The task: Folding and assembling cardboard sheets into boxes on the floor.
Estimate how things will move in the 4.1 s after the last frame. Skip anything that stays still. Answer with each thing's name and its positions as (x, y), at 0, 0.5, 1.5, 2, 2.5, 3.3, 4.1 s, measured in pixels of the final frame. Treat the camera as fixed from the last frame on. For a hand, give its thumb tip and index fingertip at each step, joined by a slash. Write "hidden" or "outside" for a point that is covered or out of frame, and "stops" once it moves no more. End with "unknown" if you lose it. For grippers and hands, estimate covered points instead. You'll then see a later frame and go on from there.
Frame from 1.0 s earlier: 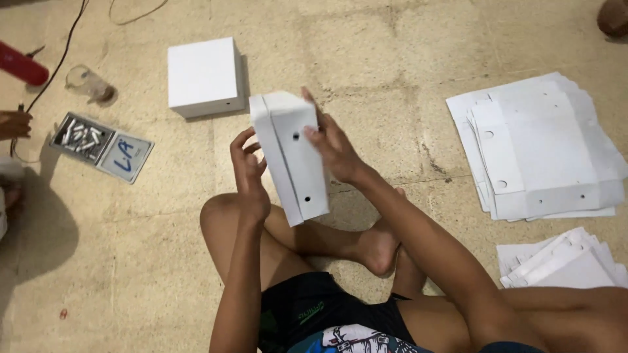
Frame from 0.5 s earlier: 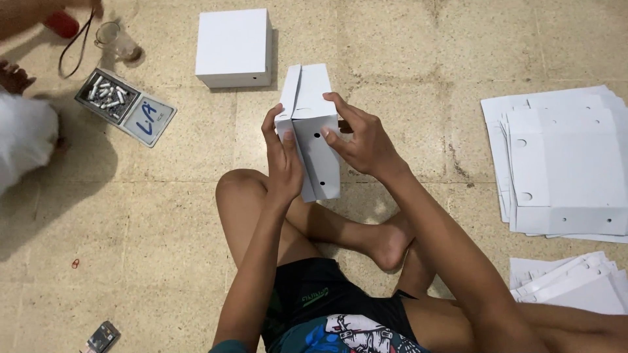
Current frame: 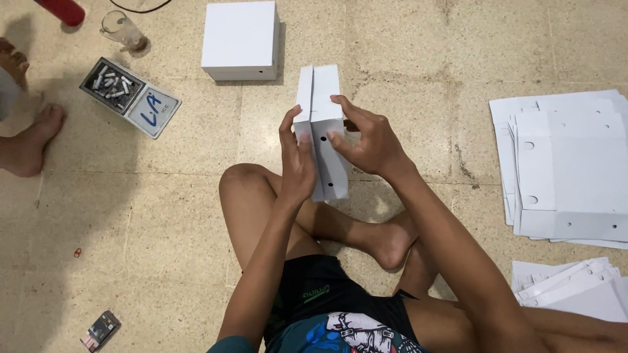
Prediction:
white cardboard box: (321, 131) (334, 147) (321, 110) (332, 94) (329, 79) (325, 68) (296, 47)
left hand: (301, 133)/(295, 107) (318, 133)/(321, 134) (301, 123)/(305, 114) (298, 113)/(309, 106) (329, 121)/(321, 91) (268, 79)/(257, 59) (280, 105)/(265, 81)
right hand: (332, 133)/(335, 99) (345, 132)/(349, 134) (348, 109)/(344, 105) (355, 106)/(354, 97) (386, 79)/(358, 74) (333, 133)/(335, 101) (314, 96)/(316, 65)

